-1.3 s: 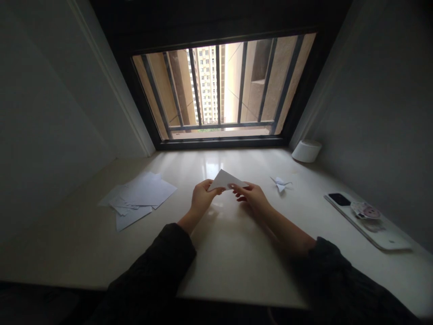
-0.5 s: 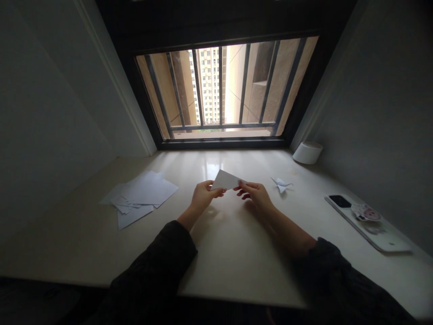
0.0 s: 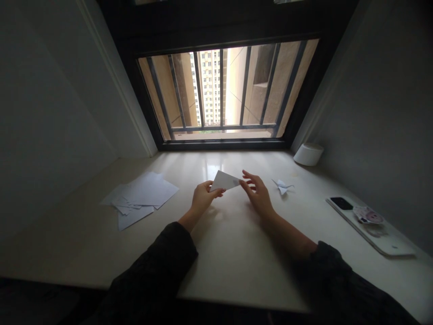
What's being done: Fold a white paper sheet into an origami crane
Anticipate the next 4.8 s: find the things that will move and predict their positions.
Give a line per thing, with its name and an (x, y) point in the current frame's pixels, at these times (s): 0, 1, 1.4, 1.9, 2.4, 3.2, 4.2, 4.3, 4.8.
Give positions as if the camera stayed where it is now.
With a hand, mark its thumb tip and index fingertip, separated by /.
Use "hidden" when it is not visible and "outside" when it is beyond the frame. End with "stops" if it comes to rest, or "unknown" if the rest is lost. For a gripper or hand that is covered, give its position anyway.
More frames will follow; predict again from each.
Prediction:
folded white paper sheet: (224, 181) (236, 180) (232, 186) (228, 186) (225, 181) (227, 178) (233, 185) stops
left hand: (226, 190)/(223, 187) (216, 177)/(224, 180) (229, 191)/(223, 183) (218, 183)/(212, 177) (214, 180)/(210, 174) (221, 183)/(213, 180) (228, 187)/(226, 178) stops
right hand: (242, 182)/(241, 173) (241, 183)/(243, 187) (238, 188)/(239, 178) (241, 185)/(239, 179) (239, 188)/(239, 181) (237, 185)/(243, 184) (241, 184)/(241, 177) stops

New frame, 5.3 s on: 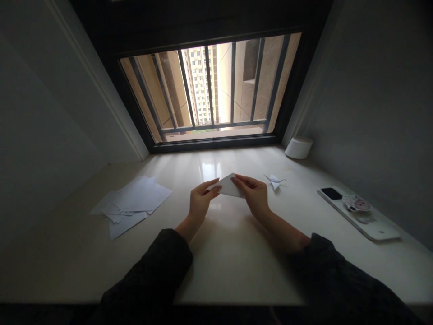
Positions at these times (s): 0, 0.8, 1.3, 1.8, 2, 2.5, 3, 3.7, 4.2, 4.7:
right hand: (234, 180)/(234, 176) (238, 178)/(238, 174) (237, 178)/(237, 174) (237, 178)/(237, 174) (236, 179)/(237, 174) (236, 179)/(236, 174) (234, 181)/(233, 176) (230, 186)/(229, 180) (230, 186)/(229, 182) (226, 187)/(225, 185)

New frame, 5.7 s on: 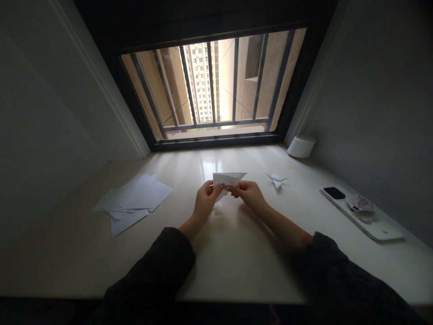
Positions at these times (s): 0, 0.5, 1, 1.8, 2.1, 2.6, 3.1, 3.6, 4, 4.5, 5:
left hand: (224, 186)/(224, 187) (230, 194)/(229, 197) (222, 190)/(221, 193) (222, 184)/(210, 175) (222, 184)/(224, 189) (208, 177)/(211, 178) (186, 169)/(191, 169) (203, 173)/(211, 178) (192, 174)/(203, 173) (214, 182)/(212, 171) (213, 181)/(212, 181)
right hand: (227, 187)/(234, 194) (235, 178)/(241, 187) (261, 160)/(256, 172) (229, 182)/(228, 186) (225, 187)/(225, 191) (223, 189)/(223, 193) (227, 187)/(228, 192) (225, 190)/(226, 194) (225, 190)/(225, 195) (227, 186)/(225, 192) (230, 183)/(224, 191)

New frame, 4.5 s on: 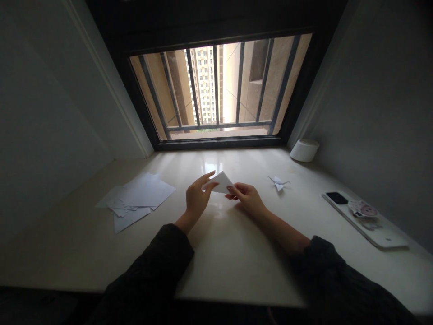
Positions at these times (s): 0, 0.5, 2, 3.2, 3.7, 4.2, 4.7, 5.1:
left hand: (217, 183)/(215, 172) (216, 182)/(215, 182) (205, 176)/(205, 180) (216, 181)/(215, 178) (216, 181)/(215, 178) (215, 182)/(215, 178) (216, 182)/(215, 179) (218, 183)/(217, 183)
right hand: (230, 187)/(228, 193) (232, 184)/(227, 192) (233, 185)/(225, 182) (238, 181)/(240, 176) stops

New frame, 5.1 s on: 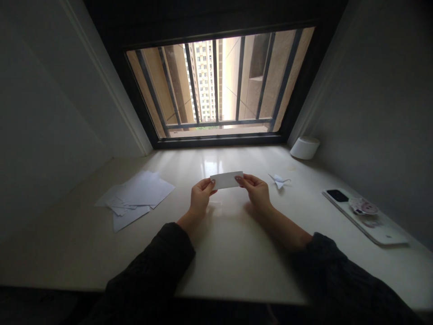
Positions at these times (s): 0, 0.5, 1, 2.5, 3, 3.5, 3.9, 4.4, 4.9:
folded white paper sheet: (226, 180) (225, 190) (226, 190) (226, 186) (226, 184) (226, 185) (224, 183) (230, 178) (228, 176)
left hand: (217, 180)/(216, 181) (226, 188)/(224, 181) (227, 186)/(224, 179) (224, 185)/(222, 181) (228, 192)/(228, 193) (227, 194)/(227, 194) (224, 191)/(221, 194) (218, 180)/(207, 166) (225, 182)/(226, 185)
right hand: (238, 177)/(239, 175) (230, 184)/(230, 181) (233, 183)/(232, 175) (227, 188)/(233, 195) (229, 186)/(230, 191) (238, 177)/(237, 184) (235, 180)/(234, 184) (230, 187)/(229, 189) (227, 188)/(225, 191)

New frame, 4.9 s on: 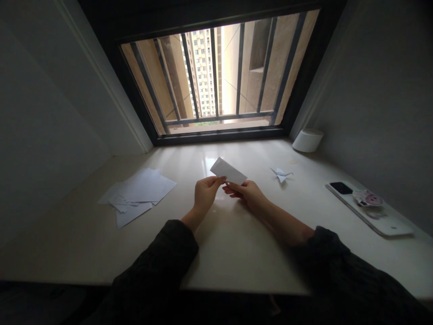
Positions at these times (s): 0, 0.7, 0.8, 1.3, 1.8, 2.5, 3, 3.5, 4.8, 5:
folded white paper sheet: (228, 172) (226, 173) (225, 174) (225, 173) (228, 170) (228, 174) (228, 177) (226, 176) (224, 180) (226, 180)
left hand: (225, 177)/(226, 180) (216, 174)/(220, 177) (215, 174)/(219, 177) (211, 172)/(217, 177) (216, 173)/(218, 176) (217, 175)/(223, 181) (218, 178)/(223, 185) (216, 176)/(222, 183) (217, 175)/(223, 174) (213, 171)/(219, 165)
right hand: (227, 184)/(226, 186) (225, 185)/(225, 188) (225, 185)/(224, 188) (226, 185)/(225, 188) (229, 181)/(228, 184) (229, 181)/(230, 185) (232, 175)/(231, 171) (230, 178)/(230, 166) (225, 182)/(226, 178) (226, 181)/(224, 177)

